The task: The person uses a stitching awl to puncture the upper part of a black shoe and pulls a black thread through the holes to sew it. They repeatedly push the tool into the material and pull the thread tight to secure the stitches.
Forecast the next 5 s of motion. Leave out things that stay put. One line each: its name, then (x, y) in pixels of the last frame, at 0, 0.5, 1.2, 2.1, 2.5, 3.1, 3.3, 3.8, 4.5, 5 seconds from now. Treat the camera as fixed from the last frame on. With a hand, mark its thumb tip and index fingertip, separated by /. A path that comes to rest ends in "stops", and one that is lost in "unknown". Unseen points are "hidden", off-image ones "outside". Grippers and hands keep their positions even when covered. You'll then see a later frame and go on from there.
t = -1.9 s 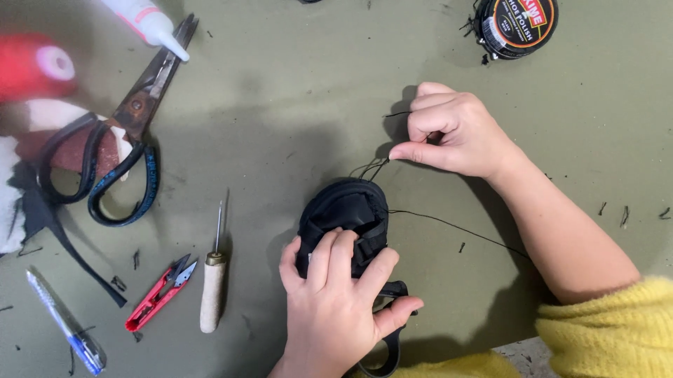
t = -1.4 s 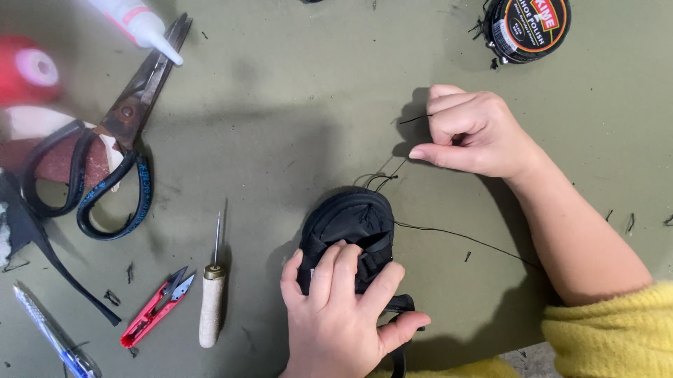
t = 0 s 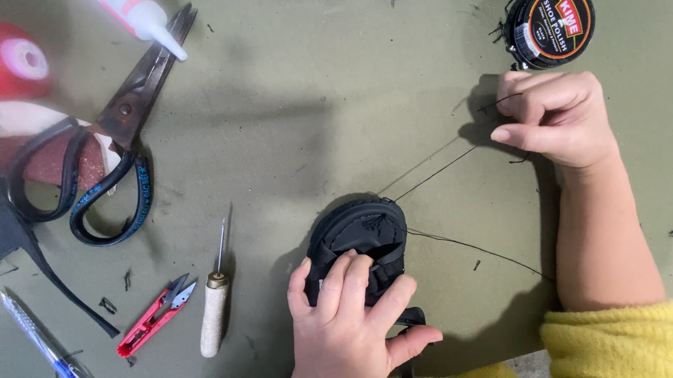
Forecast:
black strapped sandal: (368, 258) (369, 257) (367, 261) (374, 267) (373, 269) (369, 269) (370, 268) (370, 271) stops
black thread: (437, 171) (441, 167) (431, 252) (317, 186) (317, 186) (317, 186) (321, 186) (317, 184) (314, 203) (312, 196)
left hand: (442, 335)/(401, 279) (447, 330)/(403, 282) (448, 332)/(403, 284) (451, 336)/(408, 286) (450, 336)/(407, 288) (448, 337)/(406, 288) (447, 334)/(404, 290) stops
right hand: (490, 137)/(541, 136) (503, 121)/(552, 124) (283, 194)/(351, 170) (420, 194)/(384, 204) (408, 186)/(390, 174) (389, 198)/(375, 190) (389, 199)/(376, 203) (398, 206)/(384, 206) (395, 198)/(401, 208) (381, 195)/(380, 201)

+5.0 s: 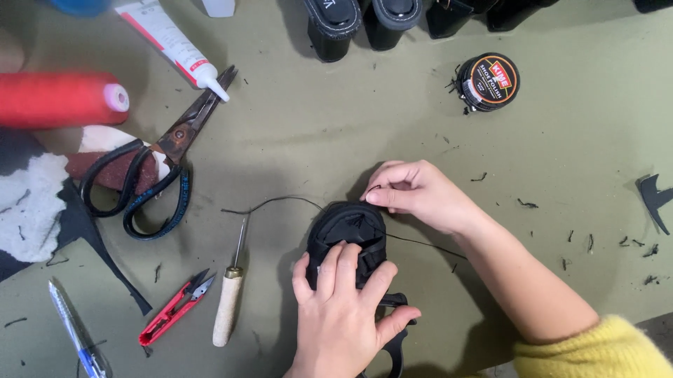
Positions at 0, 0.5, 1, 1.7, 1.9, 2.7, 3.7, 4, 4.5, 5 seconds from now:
black strapped sandal: (360, 255) (359, 256) (362, 262) (362, 248) (364, 248) (363, 248) (365, 248) (365, 246) (367, 244) (359, 249)
black thread: (316, 205) (447, 204) (457, 205) (460, 178) (456, 177) (462, 178) (469, 175) (472, 170) (458, 163) (428, 171)
left hand: (420, 304)/(386, 270) (421, 305)/(385, 270) (422, 311)/(387, 276) (423, 293)/(389, 262) stops
right hand: (368, 197)/(368, 203) (593, 203)/(601, 215) (664, 206)/outside (389, 204)/(383, 199) (390, 195)/(386, 193) (398, 186)/(394, 185) (406, 177)/(402, 178) (404, 183)/(401, 183) (412, 173)/(407, 186) (438, 175)/(428, 182)

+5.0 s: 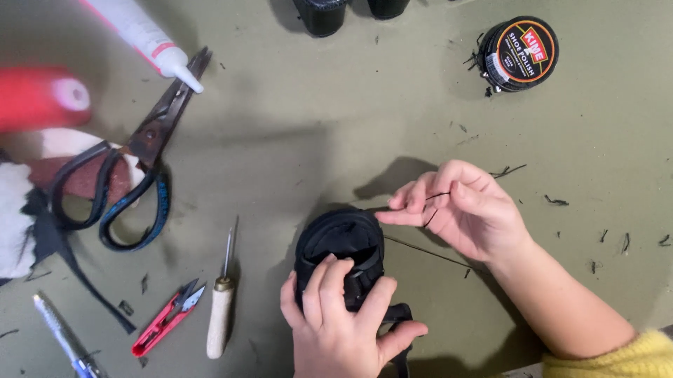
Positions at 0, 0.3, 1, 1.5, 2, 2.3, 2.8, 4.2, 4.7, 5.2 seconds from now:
black strapped sandal: (355, 269) (345, 286) outside outside outside outside outside outside outside outside
black thread: (437, 195) (431, 195) (467, 277) outside outside outside outside outside outside outside
left hand: (430, 319)/(387, 285) (418, 327)/(379, 291) outside outside outside outside outside outside outside outside
right hand: (450, 194)/(437, 202) (548, 152)/(551, 145) (367, 345)/(334, 298) outside outside outside outside outside outside outside

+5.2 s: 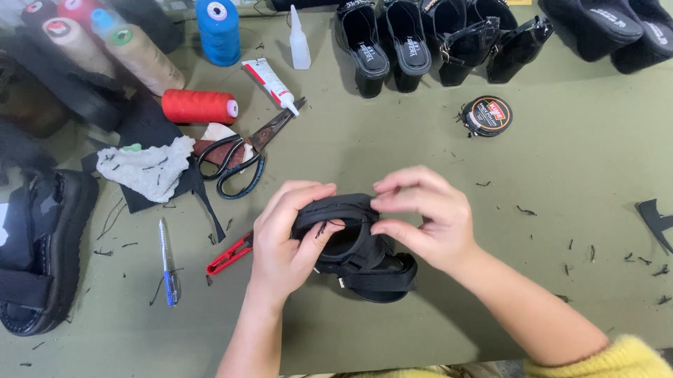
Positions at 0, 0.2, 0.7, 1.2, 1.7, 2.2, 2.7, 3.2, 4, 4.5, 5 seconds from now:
black strapped sandal: (353, 249) (355, 248) (363, 251) (370, 247) (366, 252) (370, 251) (370, 253) (373, 245) (378, 274) stops
black thread: (322, 228) (327, 228) (399, 227) (396, 222) (402, 224) (422, 249) (376, 207) (385, 211) (464, 244) (432, 226) (429, 224)
left hand: (339, 217)/(331, 190) (341, 213)/(332, 186) (348, 237)/(341, 195) (354, 221)/(350, 197) (342, 220)/(343, 200) (350, 215)/(347, 193) (353, 220)/(350, 197) (345, 215)/(343, 195) (379, 204)/(374, 207) (375, 200)/(372, 191) (387, 220)/(399, 224)
right hand: (372, 225)/(374, 209) (375, 222)/(378, 215) (405, 217)/(410, 223) (395, 227)/(397, 218) (406, 212)/(409, 230) (381, 207)/(377, 190) (381, 199)/(387, 202) (394, 201)/(399, 207) (570, 308)/(570, 314) (615, 268)/(608, 237) (415, 322)/(387, 311)

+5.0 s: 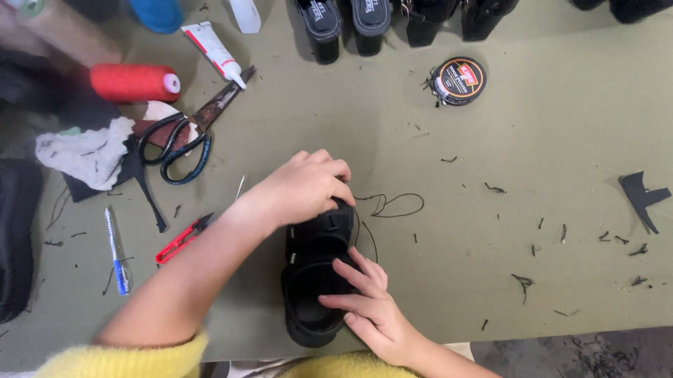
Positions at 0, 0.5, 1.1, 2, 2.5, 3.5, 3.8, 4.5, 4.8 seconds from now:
black strapped sandal: (319, 262) (317, 258) (296, 265) (293, 250) (298, 249) (300, 248) (305, 242) (308, 237) (311, 224)
wooden-handled stitching awl: (239, 191) (239, 191) (239, 191) (216, 219) (277, 214) (289, 218) (294, 220) (303, 221) (306, 223)
black thread: (381, 204) (376, 199) (273, 173) (343, 192) stops
left hand: (334, 201)/(347, 205) (342, 172)/(345, 176) (145, 103)/(148, 81) (214, 246)/(210, 216) (266, 230)/(276, 201) (281, 233)/(269, 237) (287, 235)/(273, 238) (296, 241)/(278, 241) (299, 244)/(279, 240)
right hand: (349, 311)/(324, 300) (351, 307)/(326, 303) (326, 316)/(304, 312) (295, 276)/(318, 223) (308, 274)/(305, 233) (314, 275)/(304, 238) (311, 271)/(299, 237) (312, 267)/(302, 239) (308, 242)/(304, 238)

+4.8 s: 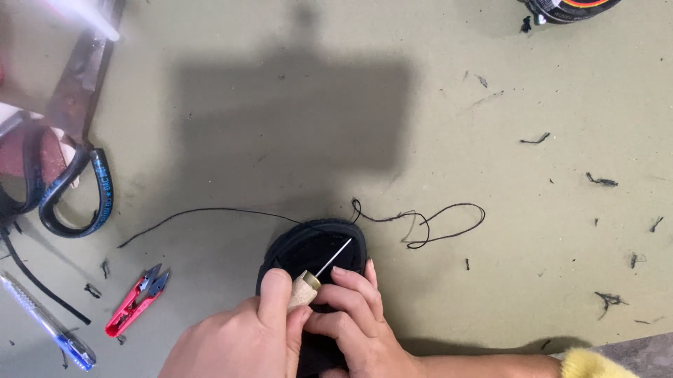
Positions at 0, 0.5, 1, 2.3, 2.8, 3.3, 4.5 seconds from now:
black strapped sandal: (316, 302) (317, 302) (317, 301) (305, 316) (313, 309) (298, 360) outside
wooden-handled stitching awl: (307, 285) (310, 280) (314, 276) (295, 303) (310, 283) (286, 341) outside
left hand: (302, 310)/(271, 307) (304, 305)/(274, 305) (307, 301)/(282, 296) (284, 329)/(257, 357) (301, 306)/(278, 325) (277, 339)/(262, 360) outside
right hand: (319, 366)/(308, 320) (316, 349)/(310, 324) (312, 344)/(310, 326) (308, 341)/(297, 341) (312, 332)/(305, 341) outside/(326, 371) outside/(204, 332)

